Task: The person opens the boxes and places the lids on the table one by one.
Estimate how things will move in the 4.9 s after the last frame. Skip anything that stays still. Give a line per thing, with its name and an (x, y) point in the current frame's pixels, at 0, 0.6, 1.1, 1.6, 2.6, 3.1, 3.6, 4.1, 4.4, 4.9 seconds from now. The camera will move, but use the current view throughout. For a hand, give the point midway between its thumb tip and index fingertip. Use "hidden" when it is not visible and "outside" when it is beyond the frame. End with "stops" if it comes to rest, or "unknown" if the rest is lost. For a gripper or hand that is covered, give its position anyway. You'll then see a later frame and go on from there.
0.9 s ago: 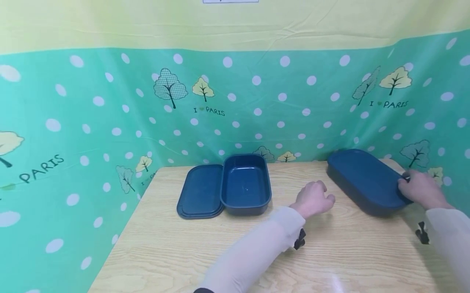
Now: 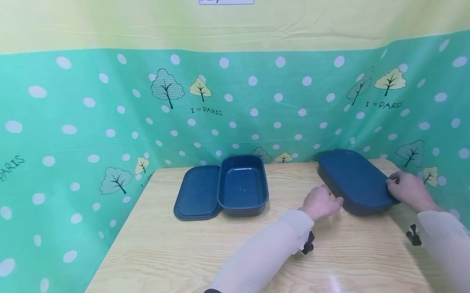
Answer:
dark blue plastic box: (355, 188) (351, 188) (349, 188) (348, 188) (344, 187) (341, 187) (338, 188) (335, 188) (333, 187) (330, 188)
dark blue plastic lid: (357, 177) (353, 177) (351, 176) (348, 177) (345, 176) (342, 176) (340, 177) (336, 177) (334, 177) (330, 177)
left hand: (336, 199) (337, 202) (334, 199) (333, 198) (328, 197) (325, 196) (322, 196) (319, 196) (316, 196) (312, 196)
right hand: (392, 179) (389, 180) (385, 180) (381, 181) (377, 182) (373, 182) (370, 182) (367, 182) (364, 182) (359, 182)

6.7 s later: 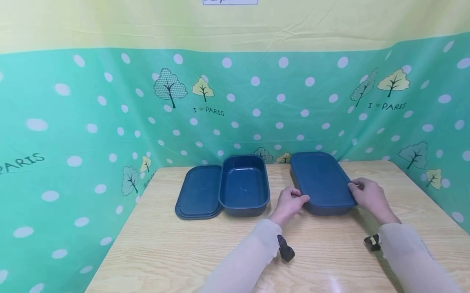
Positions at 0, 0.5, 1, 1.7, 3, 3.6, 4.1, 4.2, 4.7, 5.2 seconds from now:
dark blue plastic box: (322, 189) (321, 188) (320, 189) (317, 188) (312, 187) stops
dark blue plastic lid: (322, 179) (321, 179) (320, 179) (317, 179) (312, 179) stops
left hand: (304, 197) (304, 197) (303, 197) (299, 197) (294, 197) (292, 198) (292, 192) stops
right hand: (351, 183) (351, 183) (350, 183) (346, 183) (341, 182) stops

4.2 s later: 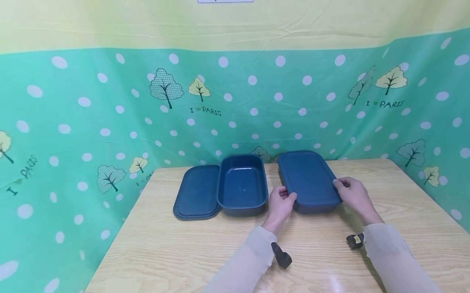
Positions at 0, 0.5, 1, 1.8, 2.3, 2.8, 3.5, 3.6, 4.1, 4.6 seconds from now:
right hand: (337, 181) (337, 180) (336, 180) (335, 180) (335, 181) (335, 181) (335, 181) (336, 180) (328, 183) (318, 194)

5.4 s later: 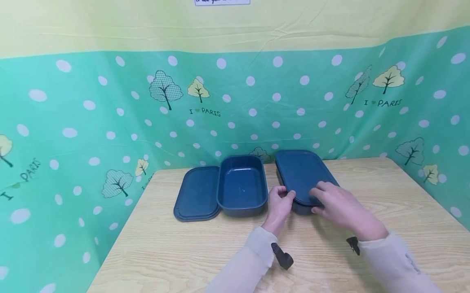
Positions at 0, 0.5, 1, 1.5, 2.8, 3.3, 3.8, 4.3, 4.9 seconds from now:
dark blue plastic lid: (306, 177) (307, 176) (308, 176) (308, 177) (309, 174) (310, 174) (310, 172) (313, 170) (314, 169)
right hand: (311, 205) (310, 205) (312, 203) (313, 204) (314, 200) (315, 200) (318, 197) (320, 195) (323, 195)

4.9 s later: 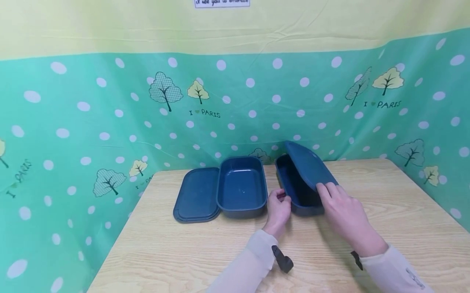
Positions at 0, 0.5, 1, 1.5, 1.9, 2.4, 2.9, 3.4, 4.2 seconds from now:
dark blue plastic lid: (314, 170) (315, 167) (316, 165) (318, 164) (320, 162) (323, 164) (325, 164) (329, 163) (333, 163)
right hand: (323, 196) (327, 194) (328, 189) (333, 186) (336, 184) (341, 183) (344, 181) (348, 179) (354, 178)

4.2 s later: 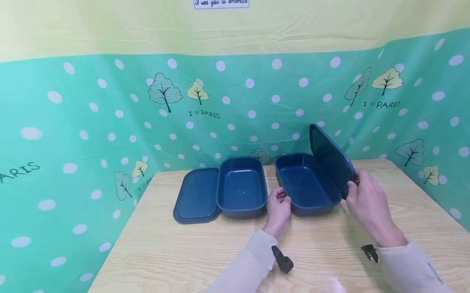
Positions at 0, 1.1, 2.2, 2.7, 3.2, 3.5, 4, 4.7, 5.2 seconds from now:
dark blue plastic lid: (333, 163) (338, 161) (343, 162) (344, 161) (346, 162) (347, 162) (349, 164) stops
right hand: (353, 178) (363, 176) (371, 176) (372, 175) (374, 175) (375, 176) (376, 178) (378, 181) (381, 184)

